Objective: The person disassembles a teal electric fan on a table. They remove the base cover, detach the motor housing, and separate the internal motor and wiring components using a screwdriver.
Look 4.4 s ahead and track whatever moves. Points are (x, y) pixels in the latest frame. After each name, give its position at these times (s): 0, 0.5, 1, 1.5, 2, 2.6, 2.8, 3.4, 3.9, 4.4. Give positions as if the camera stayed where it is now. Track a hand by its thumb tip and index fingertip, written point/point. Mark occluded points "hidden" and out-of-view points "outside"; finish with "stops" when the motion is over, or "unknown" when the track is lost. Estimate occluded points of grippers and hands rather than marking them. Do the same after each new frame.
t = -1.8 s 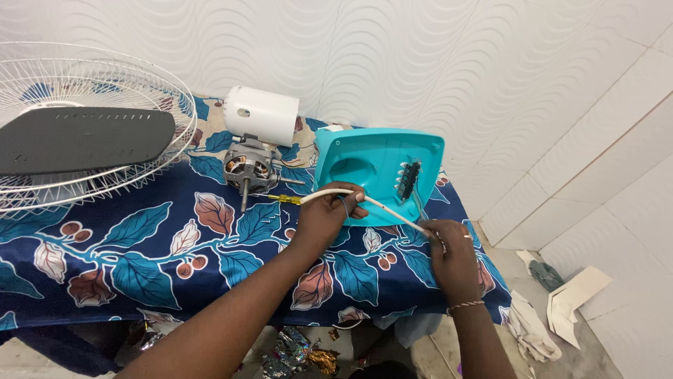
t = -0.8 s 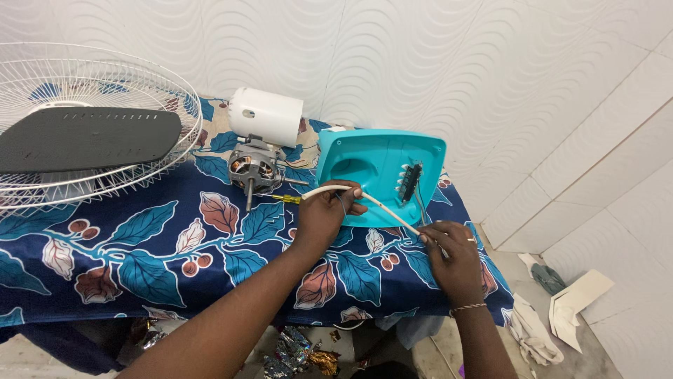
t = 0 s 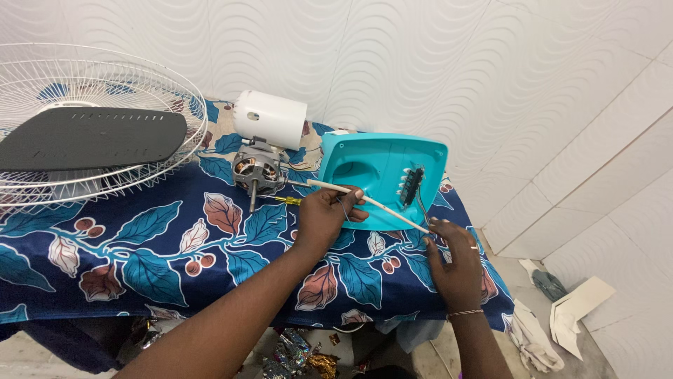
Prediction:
white sleeved wire cable: (370, 201) (369, 203) (372, 203) (370, 204) (373, 206) (374, 206) (374, 206) (381, 217) (371, 216) (374, 216)
left hand: (359, 193)/(361, 192) (360, 195)/(363, 195) (361, 198)/(361, 196) (360, 196)/(363, 195) (363, 199)/(365, 197) (360, 196)/(362, 196) (362, 198)/(364, 196) (371, 209)/(370, 201) (363, 213)/(367, 205) (360, 211)/(364, 207)
right hand: (427, 241)/(432, 228) (432, 242)/(435, 237) (424, 243)/(430, 230) (426, 243)/(428, 234) (430, 241)/(434, 235) (429, 241)/(425, 235) (426, 241)/(424, 238) (395, 232)/(402, 210) (358, 213)/(361, 204) (355, 210)/(358, 202)

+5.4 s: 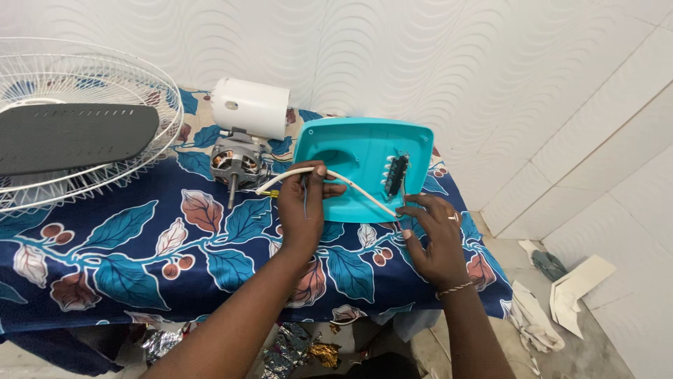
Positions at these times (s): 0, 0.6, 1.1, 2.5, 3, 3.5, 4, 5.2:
white sleeved wire cable: (332, 174) (329, 172) (313, 174) (321, 182) (331, 190) (348, 190) (336, 193) (296, 192)
left hand: (319, 167)/(325, 164) (357, 185)/(360, 189) (338, 176)/(341, 181) (354, 187)/(354, 187) (378, 204)/(375, 199) (329, 242)/(321, 190) (274, 201)/(282, 200) (205, 203)/(220, 211)
right hand: (402, 229)/(400, 214) (397, 218)/(397, 214) (391, 225)/(395, 206) (393, 214)/(394, 209) (379, 217)/(381, 199) (390, 206)/(393, 197) (392, 202)/(393, 191) (322, 207)/(313, 181)

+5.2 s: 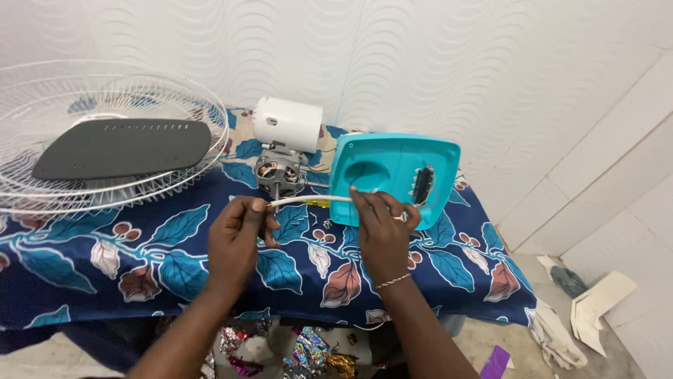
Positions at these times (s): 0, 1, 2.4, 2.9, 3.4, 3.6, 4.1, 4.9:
white sleeved wire cable: (336, 198) (343, 209) (342, 205) (355, 221) (352, 211) (353, 208) (355, 204) (343, 192)
left hand: (259, 205)/(270, 212) (245, 200)/(239, 192) (250, 210)/(246, 209) (284, 184)/(283, 182) (288, 147)/(269, 132) (299, 150)/(271, 135) (294, 153)/(307, 153) (300, 153)/(312, 152)
right hand: (358, 212)/(352, 189) (373, 213)/(361, 195) (371, 212)/(363, 198) (360, 223)/(364, 198) (356, 219)/(355, 203) (359, 218)/(355, 199) (365, 214)/(360, 198) (411, 199)/(424, 192)

